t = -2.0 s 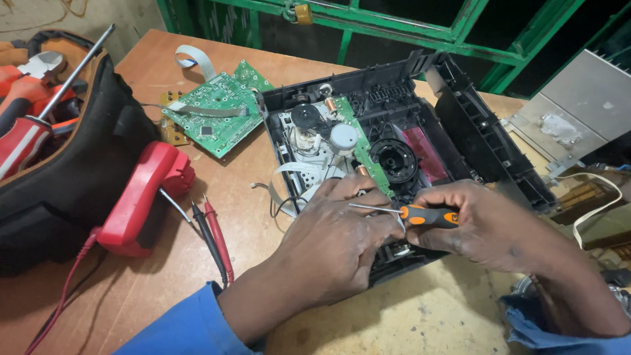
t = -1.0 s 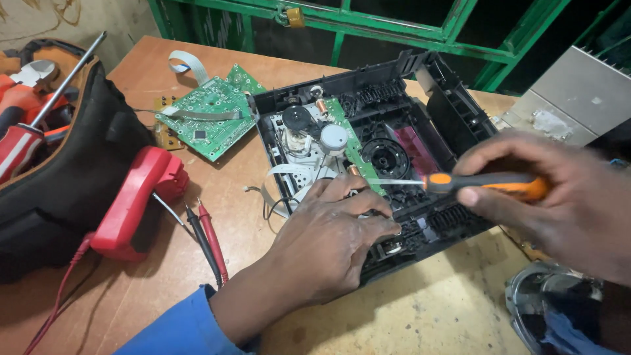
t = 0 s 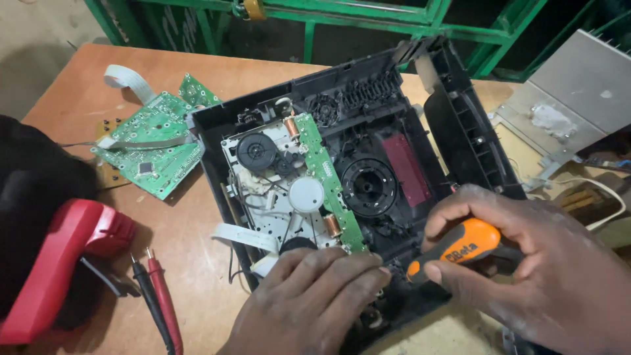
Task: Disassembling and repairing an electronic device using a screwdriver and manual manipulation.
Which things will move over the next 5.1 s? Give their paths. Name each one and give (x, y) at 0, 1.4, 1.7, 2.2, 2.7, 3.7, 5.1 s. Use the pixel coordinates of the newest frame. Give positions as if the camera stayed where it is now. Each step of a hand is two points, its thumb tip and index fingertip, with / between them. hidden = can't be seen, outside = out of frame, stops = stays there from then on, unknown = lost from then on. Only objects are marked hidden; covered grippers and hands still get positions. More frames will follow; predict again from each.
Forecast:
orange and black screwdriver: (444, 256) (502, 150) (469, 154) (468, 149) hidden hidden (321, 147)
black and silver stereo panel with cassette mechanism: (360, 187) (351, 185) (350, 189) (344, 186) (438, 129) (431, 197) (188, 56)
left hand: (364, 297)/(386, 273) (294, 276)/(224, 224) (302, 272)/(223, 217) (253, 223)/(242, 201) (223, 294)/(116, 141) (159, 231)/(51, 147) (99, 129)/outside
right hand: (428, 266)/(430, 246) (485, 166)/(516, 159) (464, 172)/(485, 173) (462, 167)/(478, 164) (502, 150)/(498, 150) (484, 155)/(490, 177) (334, 162)/(337, 154)

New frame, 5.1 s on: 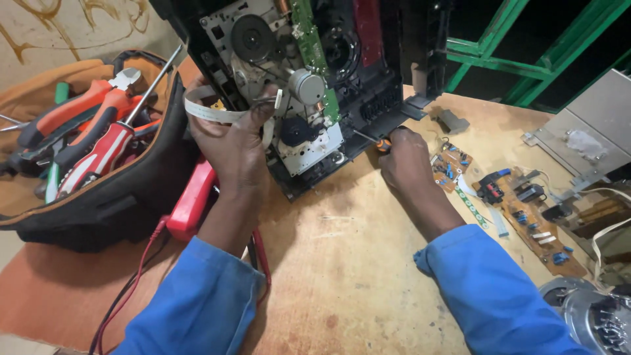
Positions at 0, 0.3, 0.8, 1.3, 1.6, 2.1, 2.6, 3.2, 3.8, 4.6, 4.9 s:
orange and black screwdriver: (383, 145) (394, 167) (475, 209) (432, 217) (431, 223) (408, 239) (405, 241) (411, 217) (410, 216) (418, 219) (453, 201)
black and silver stereo panel with cassette mechanism: (325, 59) (327, 69) (373, 129) (389, 159) (389, 161) (386, 162) stops
left hand: (276, 97)/(218, 85) (277, 99)/(224, 79) (308, 130)/(277, 120) (324, 146)/(298, 142) (322, 143)/(294, 141) (305, 147)/(261, 121) (372, 190)/(378, 181) (377, 224)/(379, 227) (375, 221)/(378, 228) (396, 249)/(378, 231) (391, 253)/(378, 228)
right hand: (392, 159)/(395, 152) (401, 176)/(399, 160) (429, 197)/(422, 196) (394, 218)/(401, 229) (392, 222)/(396, 234) (424, 251)/(398, 235) (415, 246)/(399, 231) (386, 228)/(390, 229) (388, 228)/(391, 231) (401, 233)/(402, 213) (453, 225)/(462, 201)

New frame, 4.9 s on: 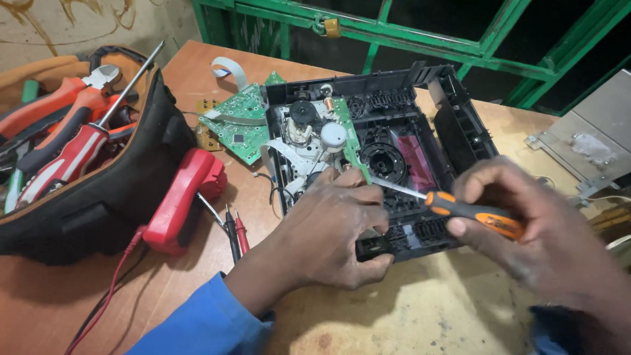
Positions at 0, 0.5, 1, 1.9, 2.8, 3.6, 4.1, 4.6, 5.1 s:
orange and black screwdriver: (456, 207) (458, 224) (462, 223) (454, 232) (431, 221) (442, 216) (437, 218) (438, 217) (441, 221)
right hand: (456, 234)/(466, 207) (453, 236)/(464, 216) (454, 234)/(469, 216) (439, 236)/(461, 217) (427, 235)/(438, 181) (419, 213)/(453, 180) (413, 223)/(444, 182) (413, 223)/(450, 182) (407, 221)/(455, 192)

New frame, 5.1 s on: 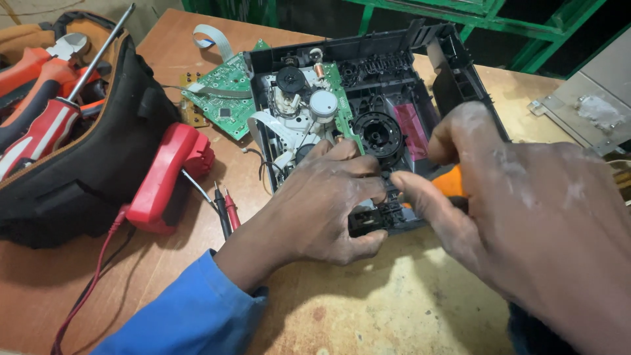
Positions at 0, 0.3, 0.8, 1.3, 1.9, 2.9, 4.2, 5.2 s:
orange and black screwdriver: (438, 187) (435, 191) (439, 184) (428, 197) (423, 196) (418, 196) (420, 183) outside
left hand: (385, 240)/(375, 206) (387, 240)/(376, 206) (387, 240)/(375, 206) (386, 243)/(376, 208) (376, 236)/(381, 203) (340, 158)/(358, 171) (360, 150)/(367, 173) (443, 218)/(417, 224)
right hand: (401, 188)/(453, 156) (414, 201)/(442, 141) (420, 185)/(444, 151) (426, 175)/(440, 163) (426, 193)/(445, 144) (416, 175)/(438, 166) (416, 159)/(442, 150) outside

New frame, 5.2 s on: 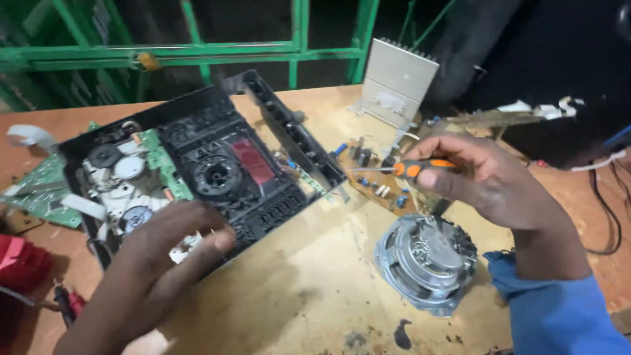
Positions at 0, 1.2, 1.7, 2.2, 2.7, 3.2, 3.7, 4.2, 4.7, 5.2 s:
orange and black screwdriver: (414, 169) (443, 204) (443, 204) (437, 213) (440, 187) (210, 245) (124, 264) (129, 264) (133, 265) (135, 283)
left hand: (227, 238)/(226, 247) (428, 248)/(424, 246) (437, 238)/(434, 243) (417, 225)/(421, 225) (383, 218)/(390, 213) (42, 216)/(46, 199) (44, 233)/(54, 208) (49, 235)/(54, 212) (53, 236)/(61, 213) (53, 237)/(61, 214)
right hand: (419, 182)/(406, 168) (429, 219)/(425, 232) (431, 218)/(426, 230) (424, 234)/(418, 231) (421, 208)/(421, 192) (194, 276)/(215, 277) (121, 292)/(130, 292) (140, 283)/(140, 297) (135, 290)/(146, 295) (152, 291)/(156, 274)

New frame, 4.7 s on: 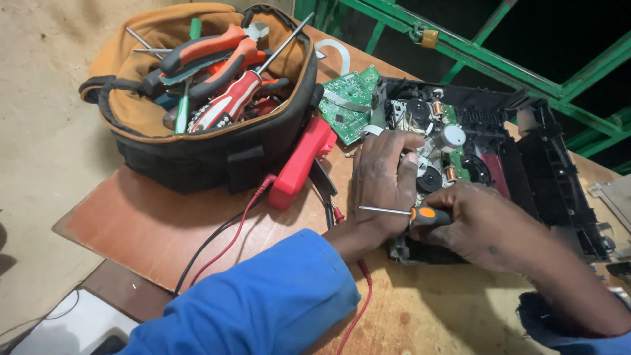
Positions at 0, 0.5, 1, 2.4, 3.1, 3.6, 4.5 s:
orange and black screwdriver: (426, 215) (406, 227) (411, 229) (405, 236) (412, 227) (412, 230) (405, 235)
right hand: (415, 235)/(421, 245) (426, 245)/(427, 232) (431, 243)/(407, 212) (424, 256)/(416, 229) (416, 245)/(413, 229) (419, 248)/(408, 231) (412, 246)/(401, 219)

